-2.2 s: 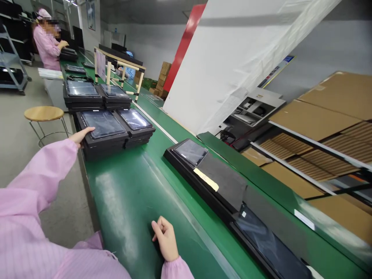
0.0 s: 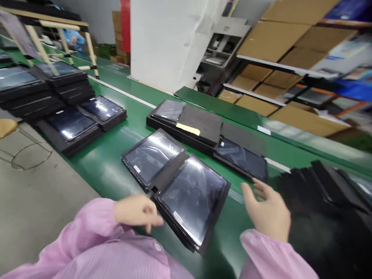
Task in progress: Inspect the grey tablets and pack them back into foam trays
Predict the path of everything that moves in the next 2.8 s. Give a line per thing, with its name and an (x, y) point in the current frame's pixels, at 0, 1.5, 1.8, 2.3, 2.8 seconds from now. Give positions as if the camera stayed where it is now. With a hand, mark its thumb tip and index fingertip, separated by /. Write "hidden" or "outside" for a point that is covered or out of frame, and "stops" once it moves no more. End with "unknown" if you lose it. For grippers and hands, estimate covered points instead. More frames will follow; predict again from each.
grey tablet: (153, 156) (160, 175) stops
clear plastic film: (153, 156) (158, 172) (153, 162) (142, 171) (128, 183)
left hand: (158, 211)/(149, 217) (136, 186)/(136, 192) (126, 181)/(129, 185) (126, 193)/(129, 193) (128, 189)/(130, 190)
right hand: (234, 183)/(243, 178) (178, 159)/(181, 153) (183, 155)/(185, 160) unknown

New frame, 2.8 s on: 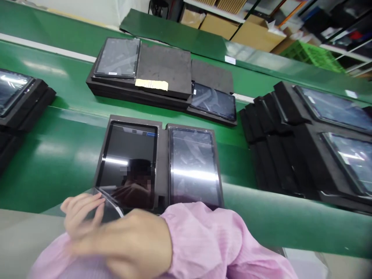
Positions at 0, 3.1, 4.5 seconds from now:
grey tablet: (128, 165) (123, 176) (149, 160)
grey tablet: (194, 168) (203, 172) (152, 122)
clear plastic film: (81, 217) (125, 173) (149, 161)
left hand: (100, 201)/(102, 201) (111, 159)/(111, 157) (112, 163)/(108, 154)
right hand: (106, 227)/(73, 217) (227, 176)/(231, 154) (167, 166)/(171, 153)

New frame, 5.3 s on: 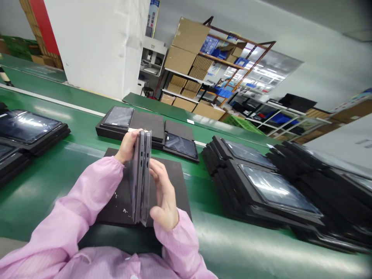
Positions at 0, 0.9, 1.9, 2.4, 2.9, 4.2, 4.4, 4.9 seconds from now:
grey tablet: (138, 177) (151, 177) (155, 174) (158, 179) (146, 160) (148, 161) (149, 163) (157, 172)
grey tablet: (147, 177) (160, 179) (165, 176) (168, 182) (151, 161) (154, 161) (154, 164) (164, 173)
clear plastic film: (135, 177) (147, 176) (151, 173) (154, 177) hidden (145, 161) (146, 163) (153, 172)
left hand: (136, 131)/(139, 144) (149, 133)/(150, 145) (152, 133)/(153, 143) (144, 132)/(146, 136) (144, 111)/(150, 126) (151, 109)/(162, 120) (151, 109)/(163, 123) (167, 121)/(176, 133)
right hand: (148, 215)/(145, 164) (165, 174)/(165, 159) (165, 179)/(169, 156) (154, 185)/(165, 155) (144, 209)/(152, 163) (156, 177)/(149, 158) (153, 181)/(150, 157) (153, 183)/(155, 160)

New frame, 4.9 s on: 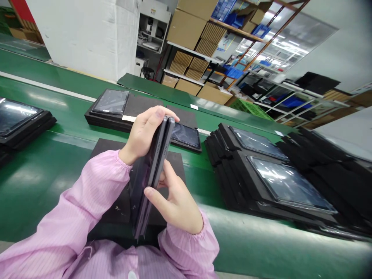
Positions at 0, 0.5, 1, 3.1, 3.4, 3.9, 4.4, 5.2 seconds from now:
grey tablet: (149, 175) (152, 170) (144, 153) (143, 144) (148, 148) (145, 159) (133, 152) (157, 165)
grey tablet: (158, 177) (165, 173) (154, 151) (155, 144) (155, 154) (154, 156) (144, 150) (168, 165)
clear plastic film: (144, 175) (149, 170) (138, 155) (140, 147) hidden hidden hidden (152, 166)
left hand: (162, 104)/(176, 122) (151, 108)/(155, 126) (125, 82)/(145, 101) (135, 95)/(143, 106) (127, 85)/(138, 105) (139, 86)/(146, 110) (128, 79)/(137, 103) (155, 103)/(169, 112)
right hand: (144, 188)/(148, 156) (152, 176)/(151, 161) (132, 180)/(128, 169) (182, 157)/(170, 146) (187, 164)/(176, 147) (168, 179)/(164, 144) (134, 190)/(146, 143) (165, 241)/(167, 160)

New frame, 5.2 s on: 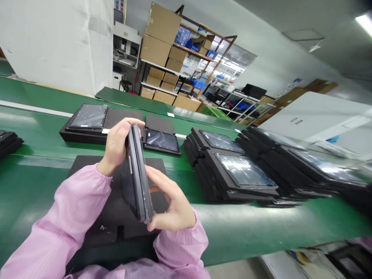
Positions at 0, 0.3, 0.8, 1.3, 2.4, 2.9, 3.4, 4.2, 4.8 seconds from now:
grey tablet: (134, 174) (143, 189) (140, 185) (139, 184) (147, 188) (145, 191) (127, 170) (128, 171) (138, 183)
grey tablet: (144, 172) (155, 188) (153, 188) (158, 182) (160, 187) (163, 193) (134, 167) (134, 170) (146, 183)
clear plastic film: (130, 175) (138, 190) (136, 186) (135, 186) (142, 188) (142, 191) (124, 171) (125, 172) (133, 184)
left hand: (128, 121)/(142, 126) (143, 135)/(151, 143) (141, 130)/(141, 140) (140, 127)/(138, 143) (136, 133)/(148, 128) unknown
right hand: (146, 242)/(143, 168) (159, 221)/(152, 163) (156, 215)/(150, 164) (164, 198)/(153, 159) (146, 224)/(146, 168) (141, 245)/(154, 184) (128, 234)/(134, 181) (135, 209)/(131, 181) (147, 157)/(149, 139)

